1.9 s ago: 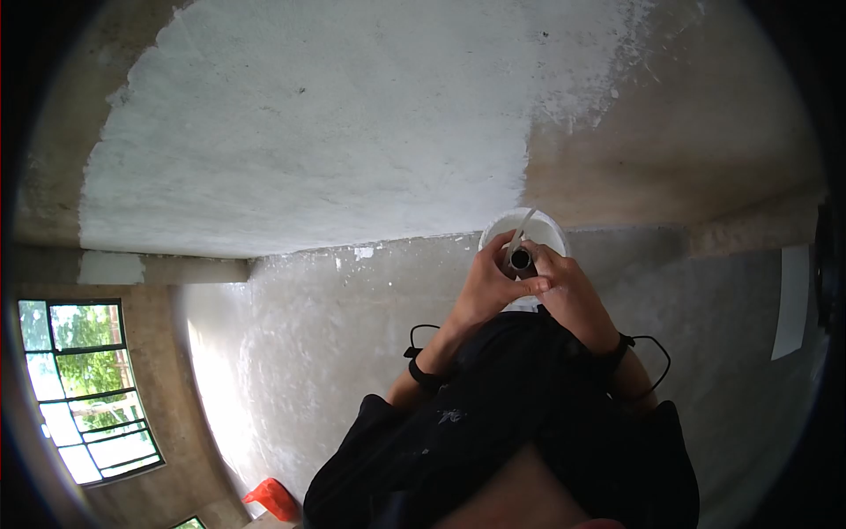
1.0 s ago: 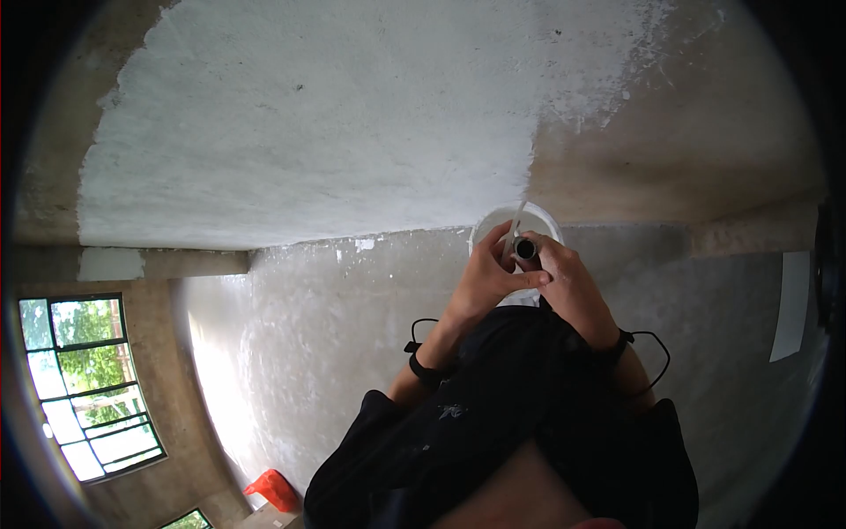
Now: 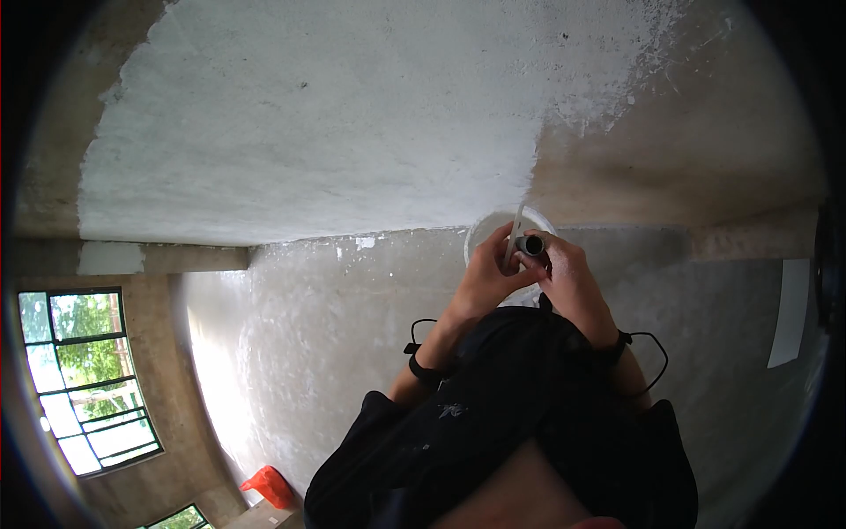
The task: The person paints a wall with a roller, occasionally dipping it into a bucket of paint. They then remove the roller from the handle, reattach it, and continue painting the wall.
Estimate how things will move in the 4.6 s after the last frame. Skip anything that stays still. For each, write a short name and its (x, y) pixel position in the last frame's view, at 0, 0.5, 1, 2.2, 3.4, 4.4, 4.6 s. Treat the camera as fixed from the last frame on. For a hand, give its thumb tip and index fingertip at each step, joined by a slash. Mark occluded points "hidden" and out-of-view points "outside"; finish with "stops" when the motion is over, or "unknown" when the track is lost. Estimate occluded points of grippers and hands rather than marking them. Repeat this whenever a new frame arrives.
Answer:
white paint bucket: (510, 243) (511, 250) (511, 252) (512, 256) (501, 264) (507, 274) (508, 279)
paint roller with black handle: (529, 246) (535, 248) (535, 248) (531, 263) (537, 273) (545, 258) (544, 259)
left hand: (541, 274)/(527, 226) (525, 258)/(527, 233) (522, 256)/(525, 231) (527, 281)/(521, 240) (529, 290)/(532, 245) (521, 269)/(521, 243) (520, 263)/(520, 246)
right hand: (527, 257)/(526, 239) (532, 259)/(531, 245) (535, 261)/(534, 243) (529, 278)/(532, 254) (536, 292)/(534, 259) (556, 262)/(563, 245) (556, 261)/(565, 246)

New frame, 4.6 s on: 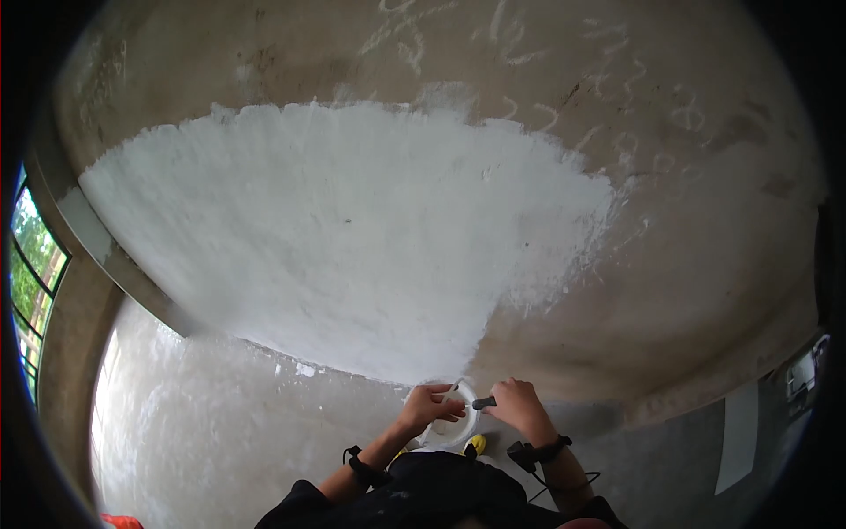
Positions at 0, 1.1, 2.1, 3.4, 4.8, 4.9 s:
white paint bucket: (446, 414) (375, 393) (351, 459) (359, 446) (363, 456) (363, 457)
paint roller with black handle: (477, 403) (558, 334) (609, 283) (606, 283) (617, 278) (617, 278)
left hand: (458, 402)/(459, 392) (364, 375)/(357, 372) (341, 444)/(346, 445) (348, 436)/(353, 435) (356, 444)/(360, 444) (357, 446)/(360, 445)
right hand: (487, 405)/(496, 395) (583, 401)/(585, 388) (578, 340)/(567, 349) (571, 339)/(560, 343) (586, 345)/(602, 318) (586, 346)/(601, 320)

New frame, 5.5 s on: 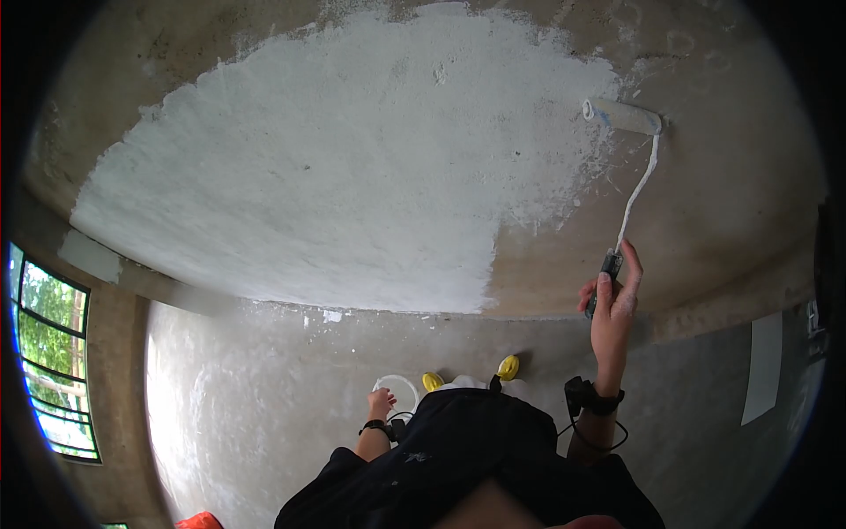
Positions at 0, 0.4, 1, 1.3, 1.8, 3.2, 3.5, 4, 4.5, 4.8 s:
paint roller with black handle: (637, 189) (650, 173) (642, 182) (624, 205) (638, 182) (611, 232) (595, 249) (636, 201) (592, 248) (638, 210)
right hand: (605, 275)/(621, 243) (620, 259)/(611, 260) (626, 258)/(602, 277) (608, 276)/(584, 294) (629, 250)/(602, 280) (600, 294)/(579, 304) (582, 310)/(563, 311) (624, 268)/(599, 290) (581, 307)/(564, 321) (627, 272)/(601, 296)

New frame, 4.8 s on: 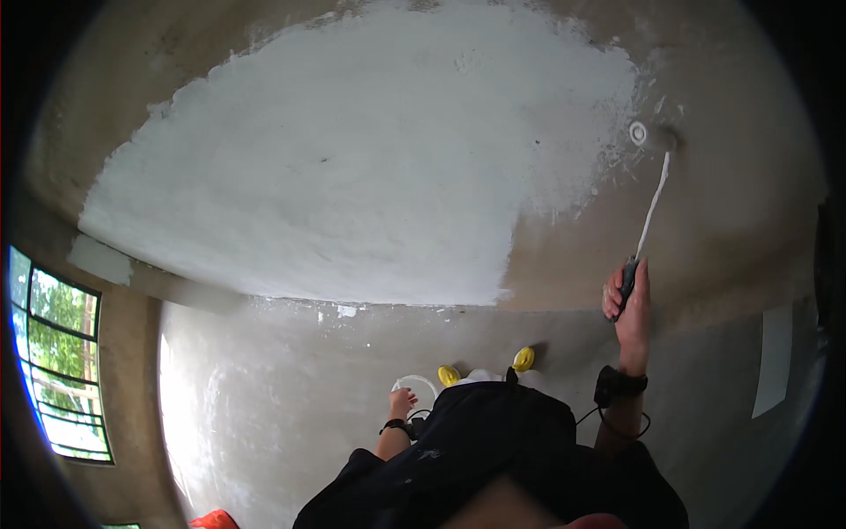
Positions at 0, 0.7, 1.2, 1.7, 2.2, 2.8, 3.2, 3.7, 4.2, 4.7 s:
paint roller with black handle: (656, 198) (655, 203) (630, 182) (624, 188) (640, 174) (603, 227) (623, 205) (626, 194) (574, 209) (567, 245)
right hand: (646, 260)/(621, 284) (636, 276)/(613, 279) (609, 273)/(600, 278) (588, 277)/(583, 284) (618, 267)/(608, 266) (588, 290)/(580, 301) (583, 268)/(552, 291) (584, 264)/(550, 284) (563, 274)/(558, 283) (554, 296)/(547, 306)

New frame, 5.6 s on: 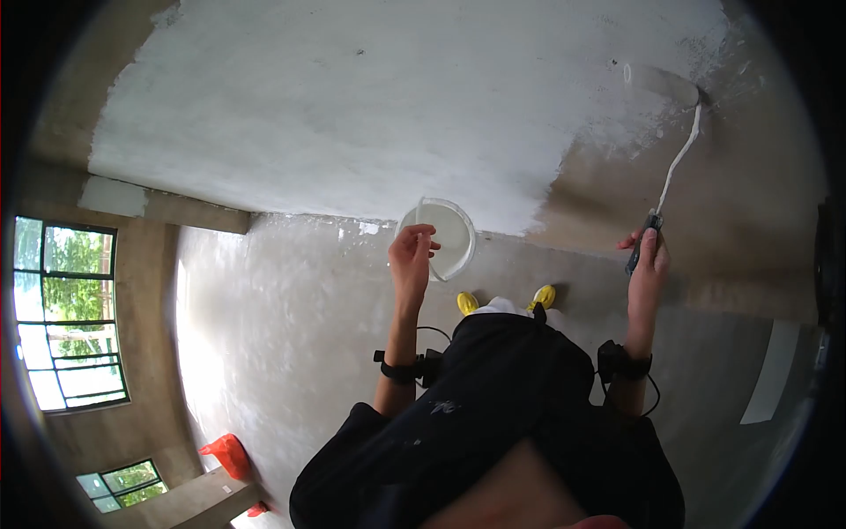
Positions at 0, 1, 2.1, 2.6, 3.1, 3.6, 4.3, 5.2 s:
white paint bucket: (438, 239) (425, 248) (443, 267) (429, 300) (423, 293) (414, 305) (412, 300) (420, 257)
left hand: (426, 233)/(431, 229) (388, 229)/(396, 222) (437, 235)/(442, 228) (439, 266)/(435, 272) (432, 262)/(426, 267) (430, 276)/(410, 272) (420, 276)/(411, 278) (420, 224)/(424, 225)

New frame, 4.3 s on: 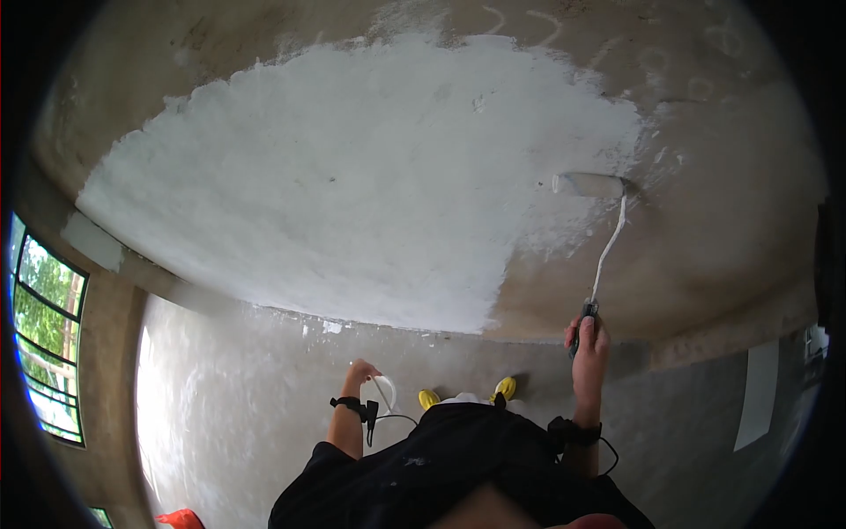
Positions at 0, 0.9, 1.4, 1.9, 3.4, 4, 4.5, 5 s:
white paint bucket: (374, 397) (381, 358) (374, 348) (380, 352) (392, 354) (370, 343) (358, 364) (351, 351)
paint roller with black handle: hidden (609, 247) (609, 248) (627, 219) (602, 250) (602, 256) (606, 252) (593, 257)
left hand: (381, 374)/(373, 376) (380, 328)/(384, 329) (371, 310)/(378, 307) (383, 321)/(388, 317) (380, 316)/(390, 313) (378, 332)/(368, 336) (347, 347)/(337, 343) (295, 339)/(306, 344)

